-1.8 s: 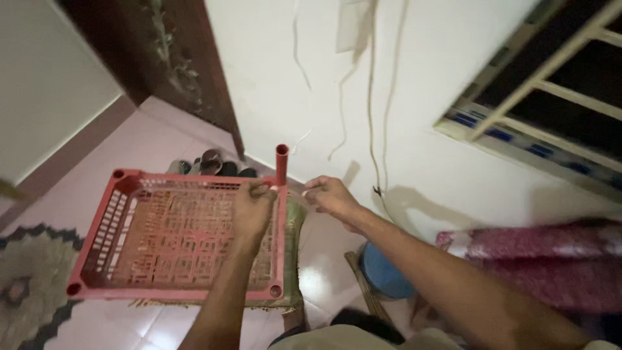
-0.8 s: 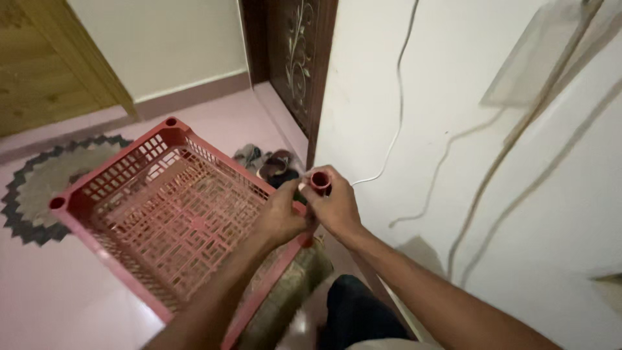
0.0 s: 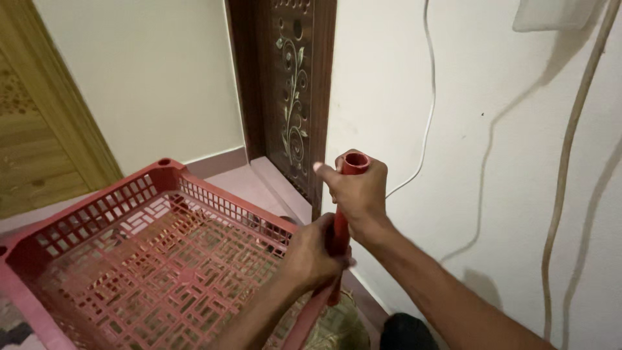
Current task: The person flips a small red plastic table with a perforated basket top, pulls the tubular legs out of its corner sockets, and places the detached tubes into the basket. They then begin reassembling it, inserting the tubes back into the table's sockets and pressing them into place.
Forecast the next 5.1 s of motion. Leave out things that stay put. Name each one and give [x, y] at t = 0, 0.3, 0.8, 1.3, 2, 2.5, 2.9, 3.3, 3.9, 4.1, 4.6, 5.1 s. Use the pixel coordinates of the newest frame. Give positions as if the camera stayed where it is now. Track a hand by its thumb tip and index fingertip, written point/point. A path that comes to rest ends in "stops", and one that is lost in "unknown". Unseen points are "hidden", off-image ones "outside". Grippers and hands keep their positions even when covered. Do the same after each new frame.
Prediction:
red plastic tube: [346, 206] [350, 210] [353, 210] [356, 211] [355, 216] [366, 206] [363, 205] [364, 206] [373, 186] [355, 192] [343, 208] [319, 228]
left hand: [351, 261]/[340, 235] [355, 271]/[344, 230] [358, 271]/[347, 239] [359, 274]/[351, 240] [363, 276]/[351, 244] [361, 250]/[365, 219] [367, 246]/[362, 209] [363, 252]/[360, 210] [348, 229]/[340, 207] [311, 194]/[306, 181] [281, 196]/[295, 194] [250, 225]/[266, 225]
right hand: [317, 167]/[337, 179] [322, 189]/[349, 180] [316, 179]/[347, 173] [324, 173]/[356, 172] [319, 161]/[352, 175] [342, 194]/[370, 175] [353, 199]/[371, 177] [349, 198]/[372, 172] [395, 165]/[410, 143] [400, 186]/[405, 179] [400, 201]/[392, 205] [380, 211]/[371, 214]

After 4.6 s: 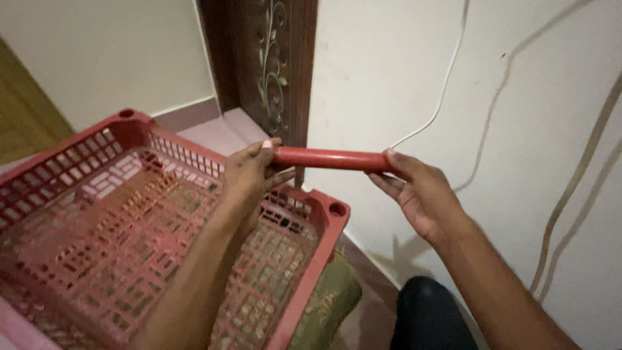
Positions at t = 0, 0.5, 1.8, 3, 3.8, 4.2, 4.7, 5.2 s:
red plastic tube: [332, 159] [311, 175] hidden hidden hidden hidden hidden hidden
left hand: [265, 148]/[279, 146] [232, 180]/[249, 179] unknown
right hand: [393, 151]/[383, 155] [372, 162]/[362, 165] unknown

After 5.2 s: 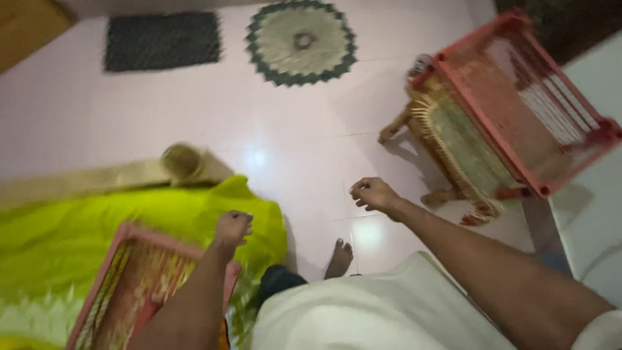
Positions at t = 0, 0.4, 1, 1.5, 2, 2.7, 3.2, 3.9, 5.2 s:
red plastic basket table with legs: [525, 102] [525, 102] [525, 102] [519, 107] [523, 106] [608, 63] [548, 102] [542, 91] [563, 86]
left hand: [251, 213]/[252, 215] [341, 139]/[337, 143] [414, 94]/[409, 88] [397, 92]/[384, 88] [392, 87]/[382, 86] outside [482, 33]/[467, 39] [578, 177]/[558, 169] [560, 182]/[539, 175]
right hand: [352, 191]/[352, 193] [429, 176]/[424, 178] [488, 216]/[484, 216] [506, 220]/[506, 228] [497, 231]/[507, 229] outside [589, 219]/[594, 219] [611, 180]/[602, 174] [583, 154]/[583, 155]

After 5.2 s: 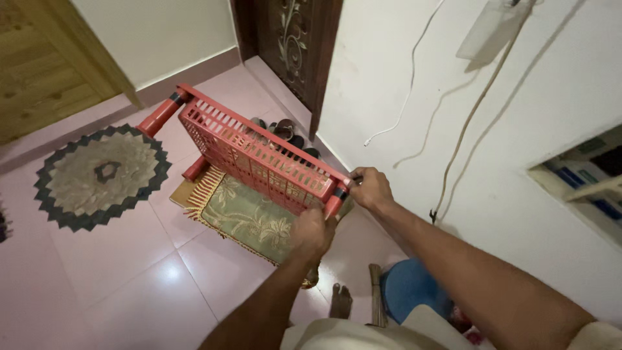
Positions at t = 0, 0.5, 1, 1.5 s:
left hand: [336, 218]/[323, 218] [328, 231]/[315, 230] [338, 227]/[320, 221] [323, 224]/[313, 223]

